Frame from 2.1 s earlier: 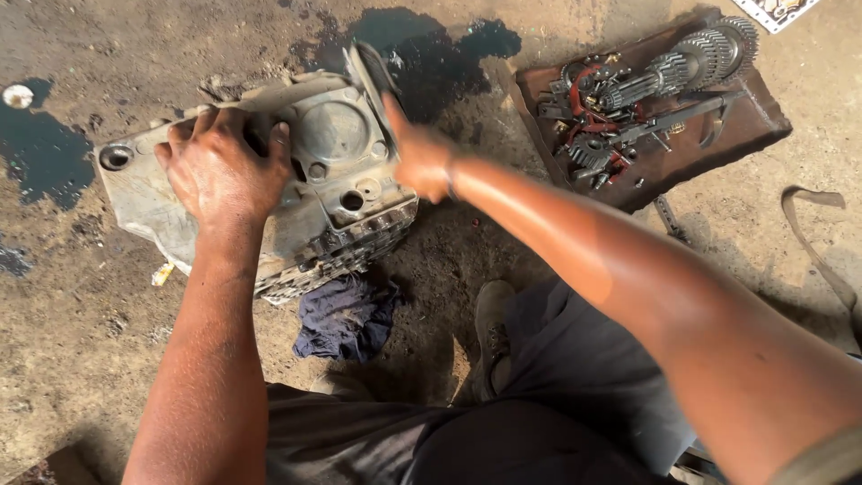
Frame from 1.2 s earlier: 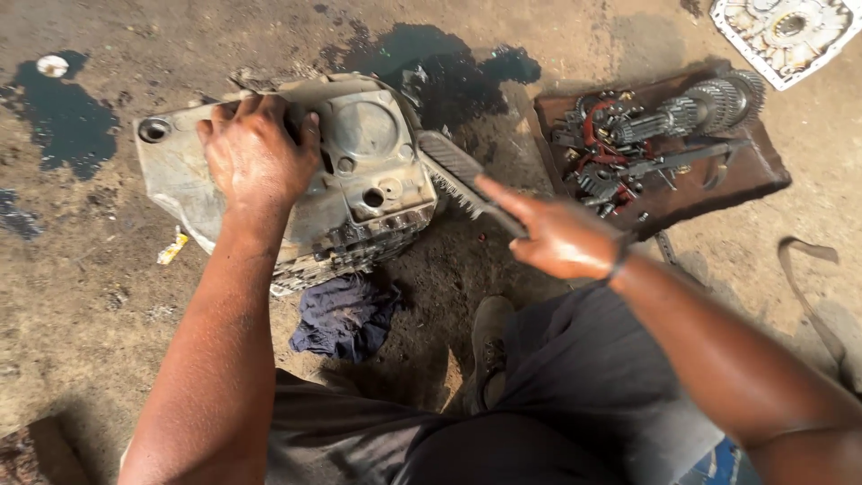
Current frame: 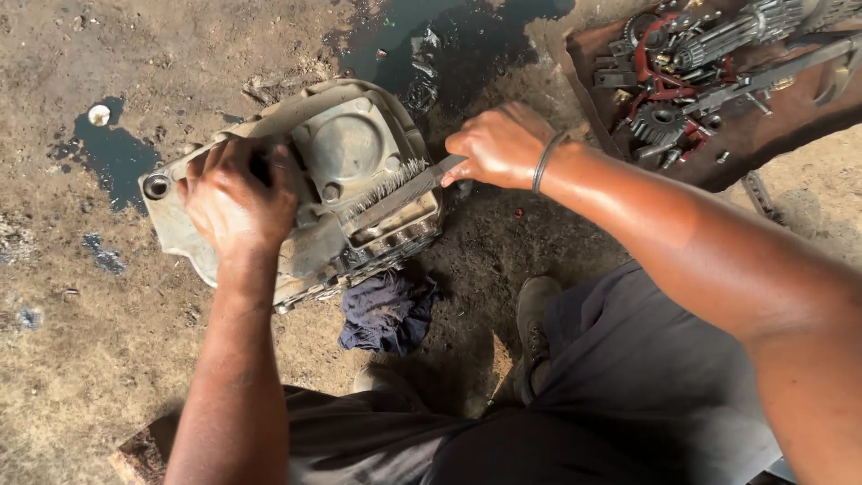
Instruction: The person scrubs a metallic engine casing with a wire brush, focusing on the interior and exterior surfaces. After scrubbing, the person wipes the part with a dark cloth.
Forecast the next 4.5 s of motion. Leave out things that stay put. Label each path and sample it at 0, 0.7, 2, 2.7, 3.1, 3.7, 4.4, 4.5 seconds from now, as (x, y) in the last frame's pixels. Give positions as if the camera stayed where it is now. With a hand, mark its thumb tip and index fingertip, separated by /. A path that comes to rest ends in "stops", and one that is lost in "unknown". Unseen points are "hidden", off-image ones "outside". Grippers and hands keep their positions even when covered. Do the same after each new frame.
wire brush: (408, 191) (423, 182) (419, 182) (472, 145) (480, 132) (420, 183) (459, 153) (418, 184)
right hand: (451, 181)/(464, 158) (466, 177)/(477, 141) (463, 185)/(479, 148) (500, 154)/(522, 115) (498, 149)/(516, 97) (471, 176)/(489, 142) (479, 164)/(498, 122) (463, 180)/(480, 141)

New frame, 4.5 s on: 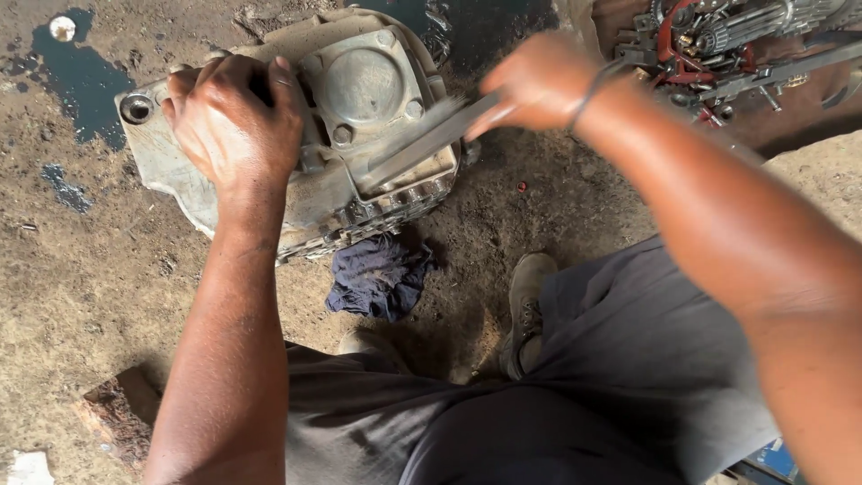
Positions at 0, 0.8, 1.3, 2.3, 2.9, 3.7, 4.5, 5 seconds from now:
wire brush: (434, 140) (495, 74) (497, 93) (461, 119) (467, 115) (444, 134) (431, 142) (430, 143)
right hand: (484, 138)/(503, 98) (540, 82)/(570, 32) (533, 105)/(569, 68) (474, 116)/(512, 58) (479, 114)/(524, 76) (464, 124)/(499, 70) (462, 137)/(489, 71) unknown

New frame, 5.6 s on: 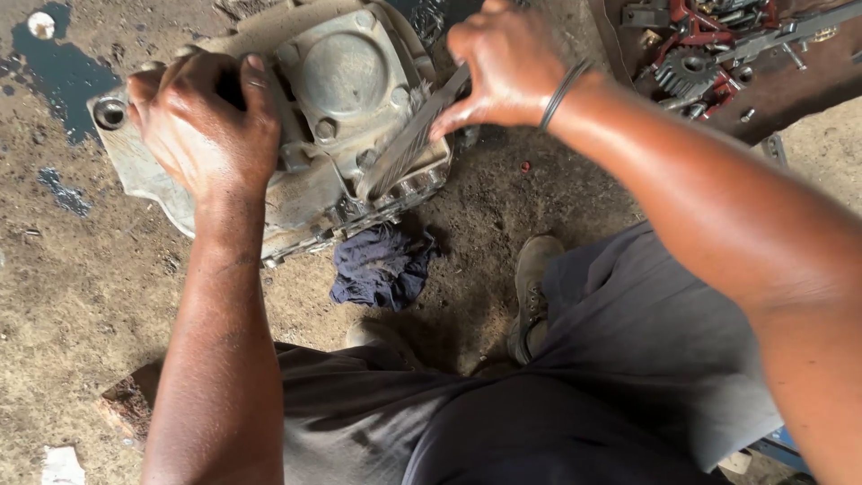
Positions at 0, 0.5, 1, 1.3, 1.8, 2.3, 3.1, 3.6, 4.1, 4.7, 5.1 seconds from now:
wire brush: (420, 132) (426, 133) (429, 128) (408, 146) (465, 94) (445, 109) (429, 130) (415, 141) (374, 171) (436, 124) (477, 106)
right hand: (450, 132)/(481, 63) (459, 129)/(515, 78) (456, 107)/(511, 53) (437, 124)/(501, 83) (467, 81)/(524, 51) (452, 91)/(488, 39) (440, 100)/(501, 62) (426, 123)/(490, 90) (376, 149)/(448, 105) (474, 106)/(544, 78) (497, 80)/(575, 64)

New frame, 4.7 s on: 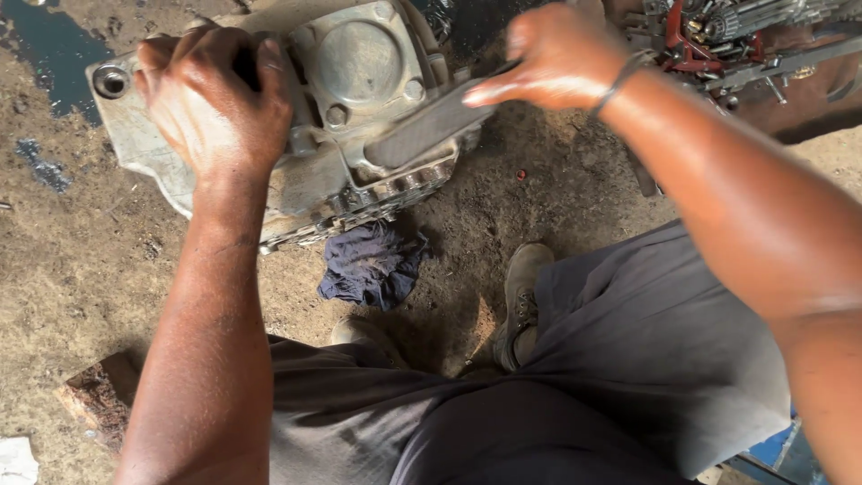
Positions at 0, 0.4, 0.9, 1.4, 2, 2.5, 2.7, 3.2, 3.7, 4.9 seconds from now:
metal engine casing: (283, 119) (292, 120) (287, 119) (288, 119) (289, 113) (287, 111) (294, 109) stops
wire brush: (442, 121) (484, 106) (488, 109) (491, 104) (368, 161) (358, 164) (409, 145) (458, 22) (491, 10) outside
dark blue cloth: (372, 265) (372, 265) (372, 265) (372, 265) (372, 265) (372, 265) (372, 265) (372, 265) (372, 265) (376, 284)
left hand: (250, 61)/(251, 52) (252, 58)/(256, 57) (259, 61)/(259, 47) (251, 53)/(253, 48) (242, 56)/(245, 60) (245, 58)/(246, 59) (240, 59)/(241, 56) (224, 51)/(231, 55) (239, 54)/(241, 60) (398, 274)/(394, 262)
right hand: (482, 106)/(550, 83) (506, 81)/(580, 71) (499, 103)/(578, 83) (501, 99)/(571, 83) (418, 127)/(487, 97) (400, 143)/(460, 102) (456, 125)/(518, 99) (528, 23)/(548, 9) (537, 59)/(549, 15) (441, 96)/(433, 56)

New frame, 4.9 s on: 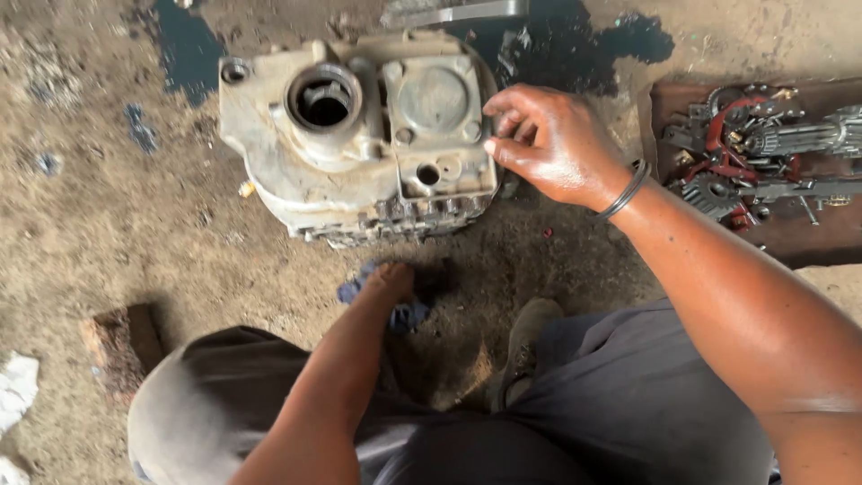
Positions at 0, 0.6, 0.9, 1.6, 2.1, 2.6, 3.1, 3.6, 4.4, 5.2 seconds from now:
wire brush: (455, 13) (455, 13) (455, 13) (485, 66) (501, 75) (550, 212) (533, 247) (474, 367) stops
dark blue cloth: (384, 299) (454, 289) (363, 173) (351, 241) (375, 203) (402, 154) (412, 169) (525, 65) (461, 134) (424, 117)
left hand: (406, 295)/(405, 284) (414, 284)/(426, 277) (267, 100)/(281, 90) (320, 239)/(311, 224) (331, 186)/(318, 169) (347, 120)/(343, 109) (367, 99)/(418, 86) (438, 129)/(500, 89) (503, 154)/(501, 112) (448, 108)/(464, 98)
right hand: (489, 142)/(489, 109) (565, 49)/(566, 45) (521, 60)/(531, 58) (497, 75)/(492, 67) (517, 99)/(524, 87) (565, 185)/(568, 193) (459, 123)/(445, 91) (560, 12)/(530, 13) (483, 93)/(475, 65) (432, 138)/(430, 80)

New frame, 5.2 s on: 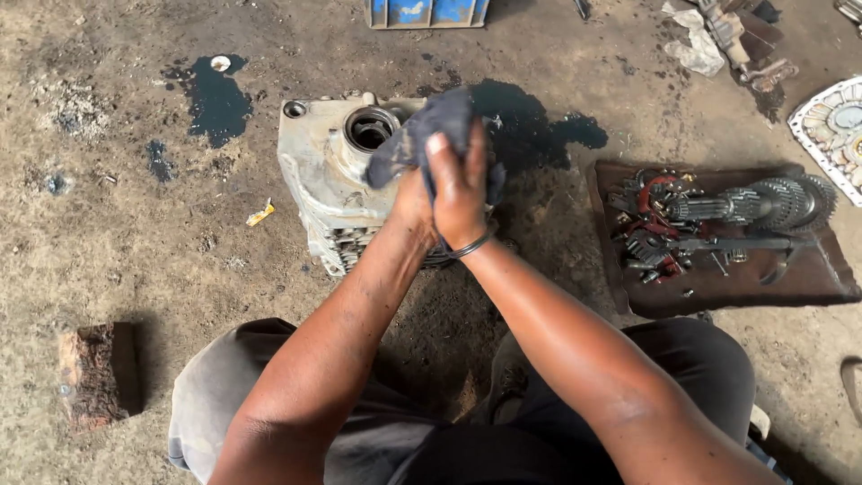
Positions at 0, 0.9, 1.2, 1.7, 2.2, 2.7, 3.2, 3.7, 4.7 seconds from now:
dark blue cloth: (431, 141) (480, 187) (461, 183) (402, 174) (387, 169) (461, 219) (441, 146) (478, 154) (476, 142)
left hand: (443, 148)/(454, 145) (470, 153)/(486, 138) (470, 151)/(488, 139) (415, 131)/(438, 121) (405, 142)/(422, 136) (467, 179)/(471, 171) (397, 117)/(437, 118) (508, 182)/(500, 160) (483, 177)/(503, 172)
right hand: (444, 141)/(441, 112) (456, 68)/(468, 45) (504, 56)/(500, 54) (462, 90)/(479, 70) (425, 166)/(433, 145) (583, 99)/(486, 103) (535, 169)/(439, 182) (481, 121)/(462, 125) (485, 145)/(476, 138)

